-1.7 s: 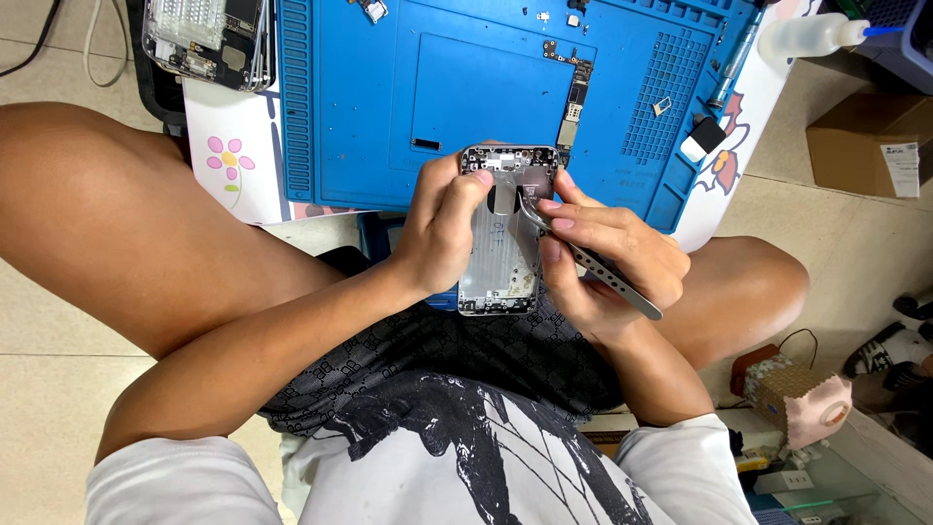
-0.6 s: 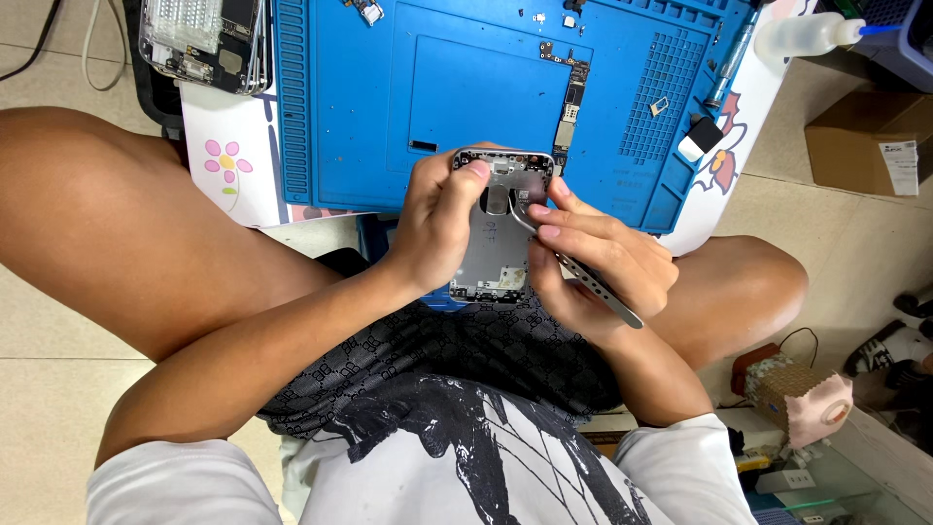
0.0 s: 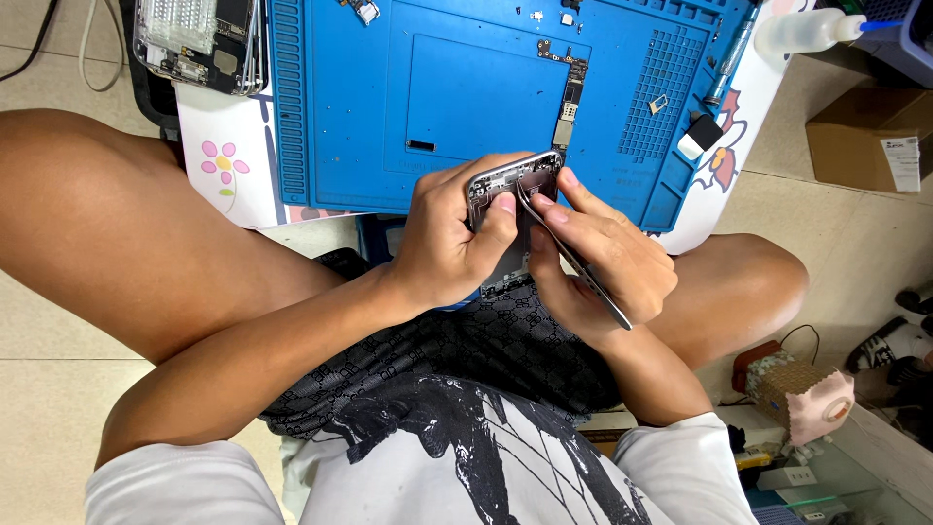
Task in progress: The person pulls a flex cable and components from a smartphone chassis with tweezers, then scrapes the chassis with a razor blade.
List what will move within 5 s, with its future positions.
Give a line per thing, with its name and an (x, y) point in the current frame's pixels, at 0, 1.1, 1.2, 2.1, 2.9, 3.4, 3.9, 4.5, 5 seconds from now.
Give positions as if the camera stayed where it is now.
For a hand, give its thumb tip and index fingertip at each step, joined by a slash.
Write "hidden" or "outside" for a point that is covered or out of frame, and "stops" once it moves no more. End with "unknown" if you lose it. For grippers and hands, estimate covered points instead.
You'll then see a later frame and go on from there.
curved metal tweezers: (571, 257) (570, 269) (570, 269) (569, 273) (564, 272) (564, 276) (574, 275) (562, 274) (562, 272)
left hand: (504, 190)/(546, 160) (503, 201)/(542, 167) (504, 202)/(543, 168) (497, 210)/(546, 166) (498, 206)/(544, 168) (493, 210)/(539, 173) (496, 213)/(543, 172) (483, 208)/(536, 171) (485, 208)/(538, 167)
right hand: (532, 221)/(537, 225) (527, 232)/(526, 247) (527, 233)/(524, 247) (524, 238)/(520, 252) (525, 237)/(521, 250) (521, 242)/(515, 254) (524, 239)/(519, 256) stops

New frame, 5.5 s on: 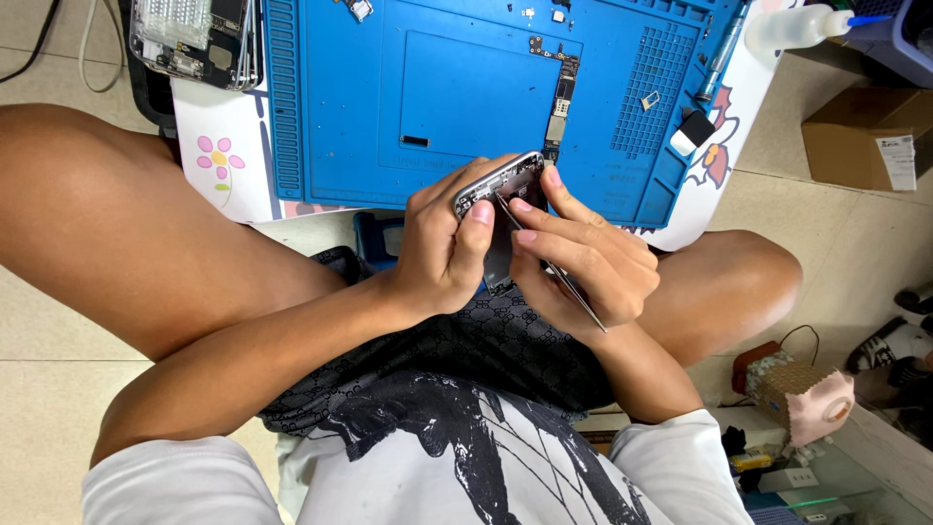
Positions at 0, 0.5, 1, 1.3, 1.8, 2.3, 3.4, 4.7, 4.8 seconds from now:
curved metal tweezers: (550, 262) (543, 267) (535, 271) (531, 271) (537, 270) (536, 261) (542, 257) (546, 249) (547, 249)
left hand: (478, 201)/(528, 160) (484, 201)/(525, 150) (483, 206)/(517, 159) (484, 205)/(514, 166) (484, 197)/(515, 164) (483, 194)/(512, 154) (482, 194)/(515, 144) (480, 187)/(522, 141) (480, 186)/(523, 139)
right hand: (516, 223)/(513, 244) (517, 218)/(504, 240) (499, 220)/(500, 236) (497, 217)/(499, 236) (500, 219)/(504, 236) (503, 218)/(506, 231) (520, 208)/(506, 231) stops

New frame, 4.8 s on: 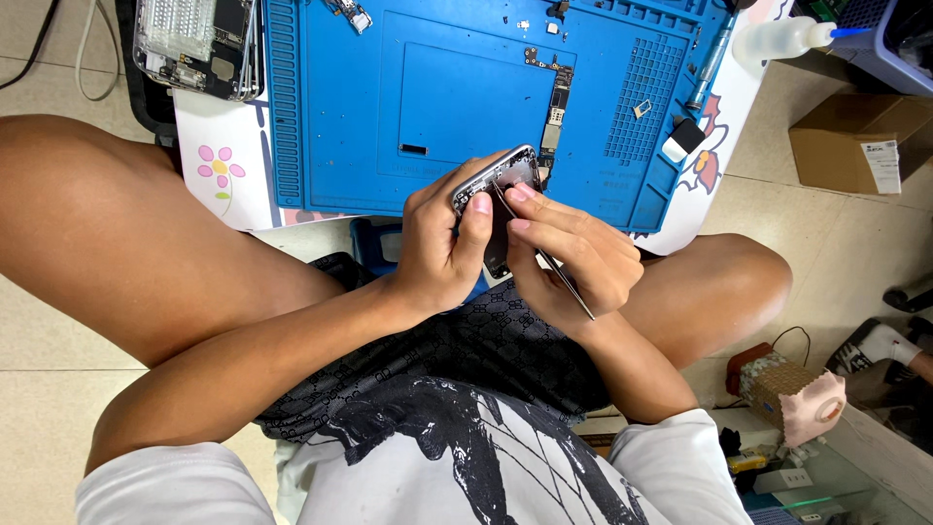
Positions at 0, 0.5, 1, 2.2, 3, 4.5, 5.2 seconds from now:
silver smartphone chassis: (497, 213) (498, 215) (495, 220) (496, 217) (493, 217) (488, 210) (480, 192)
curved metal tweezers: (544, 254) (537, 262) (551, 253) (540, 258) (549, 248) (604, 238) (577, 234)
left hand: (478, 193)/(519, 148) (478, 195)/(518, 153) (472, 191)/(517, 153) (476, 194)/(523, 152) (470, 191)/(518, 150) (504, 159)/(542, 155) (517, 155)/(525, 158)
right hand: (513, 212)/(506, 232) (511, 217)/(499, 237) (508, 224)/(533, 265) (500, 217)/(517, 240) (506, 217)/(532, 256) (547, 205)/(592, 250) (541, 197)/(558, 238)

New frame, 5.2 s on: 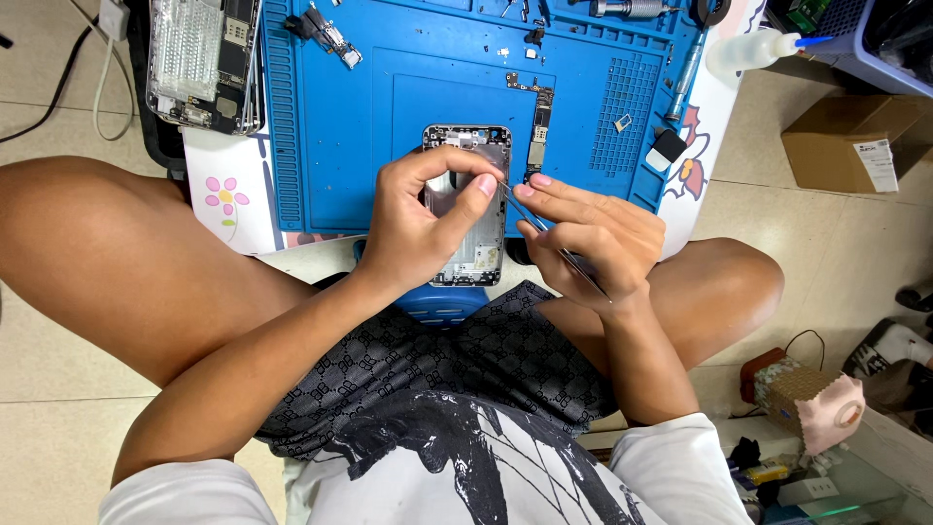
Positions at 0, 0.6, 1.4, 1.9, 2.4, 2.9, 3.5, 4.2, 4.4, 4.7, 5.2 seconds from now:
silver smartphone chassis: (466, 207) (466, 207) (596, 110) (597, 114) (573, 123) (510, 143) (504, 144) (461, 113) (456, 108) (451, 105) (438, 88)
curved metal tweezers: (558, 245) (569, 228) (659, 160) (660, 169) (645, 172) (584, 200) (578, 204) (732, 116) (709, 101) (683, 89) (658, 88)
left hand: (498, 174)/(505, 177) (499, 196)/(499, 196) (485, 192)/(469, 210) (519, 316)/(509, 317) (506, 203)/(483, 189) (498, 203)/(502, 175) (501, 210)/(500, 185) (476, 188)/(460, 166) (472, 184)/(460, 158) (477, 175)/(464, 147) (475, 164)/(456, 121)
right hand: (522, 211)/(541, 249) (540, 198)/(518, 214) (612, 128)/(612, 163) (617, 127)/(611, 160) (596, 139)/(586, 169) (529, 170)/(526, 181) (519, 176)/(520, 189) (781, 89)/(711, 94) (708, 80)/(687, 83) (678, 87)/(674, 70) (656, 92)/(656, 81)

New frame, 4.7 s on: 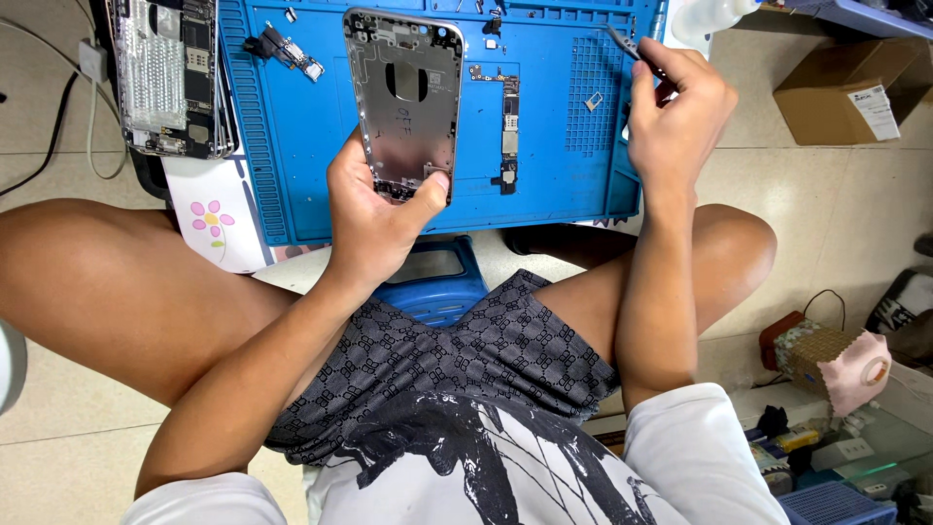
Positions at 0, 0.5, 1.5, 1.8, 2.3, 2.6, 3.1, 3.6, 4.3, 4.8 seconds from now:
silver smartphone chassis: (404, 106) (388, 92) (373, 81) (377, 86) (387, 88) (391, 92) (391, 92) (417, 102) (427, 109) (438, 123)
curved metal tweezers: (646, 61) (623, 64) hidden hidden hidden hidden hidden (587, 83) stops
small thin razor blade: hidden hidden hidden hidden hidden hidden hidden (527, 96) (548, 97) (483, 164)
left hand: (443, 171)/(426, 146) (436, 161)/(415, 122) (410, 159)/(390, 98) (409, 160)/(392, 103) (419, 167)/(399, 105) (420, 170)/(402, 113) (421, 169)/(403, 115) (443, 175)/(426, 116) (456, 180)/(435, 126) (481, 201)/(443, 129)
right hand: (639, 60)/(633, 43) (621, 68)/(619, 56) outside outside outside outside outside (534, 105)/(535, 104) (543, 99)/(538, 90) (492, 160)/(498, 159)

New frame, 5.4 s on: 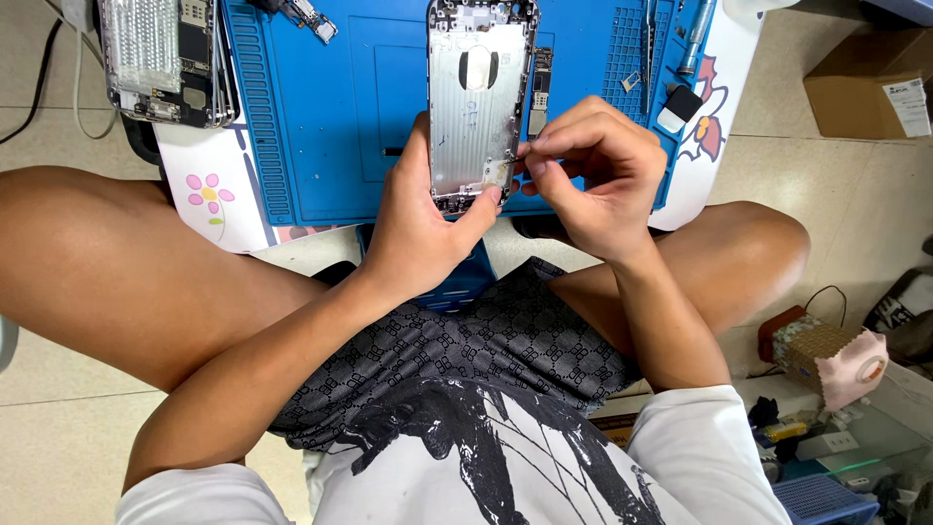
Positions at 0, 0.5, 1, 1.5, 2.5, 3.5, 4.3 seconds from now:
silver smartphone chassis: (478, 105) (480, 115) (477, 124) (478, 109) (491, 113) (387, 32) (520, 97)
left hand: (500, 189)/(479, 126) (497, 196)/(478, 134) (497, 201)/(478, 141) (501, 191)/(478, 124) (506, 198)/(483, 138) (436, 117)/(410, 51) (422, 112)/(521, 92)
right hand: (534, 150)/(537, 154) (528, 155)/(528, 158) (525, 158)/(524, 160) (534, 152)/(536, 157) (537, 165)/(533, 174) outside (553, 141)/(541, 129)

